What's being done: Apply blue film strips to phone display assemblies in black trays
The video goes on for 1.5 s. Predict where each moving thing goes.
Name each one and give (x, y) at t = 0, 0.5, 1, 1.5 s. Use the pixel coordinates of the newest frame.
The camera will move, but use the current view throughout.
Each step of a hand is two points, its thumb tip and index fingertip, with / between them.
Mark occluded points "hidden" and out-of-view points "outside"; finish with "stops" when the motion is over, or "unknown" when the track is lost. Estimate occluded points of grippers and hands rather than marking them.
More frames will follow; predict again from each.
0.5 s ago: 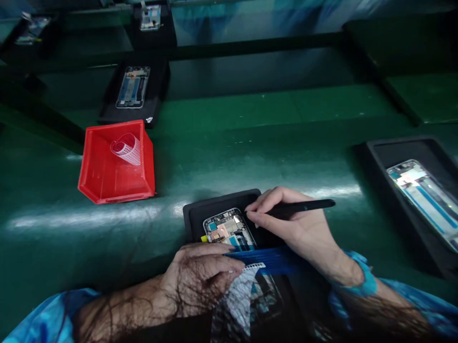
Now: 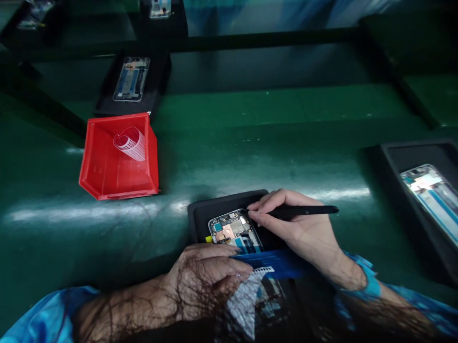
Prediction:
black tweezers: (297, 211) (295, 212) (295, 227) (294, 226)
right hand: (250, 211)/(261, 216) (248, 211)/(260, 217) (250, 218)/(261, 230) (249, 216)/(260, 229)

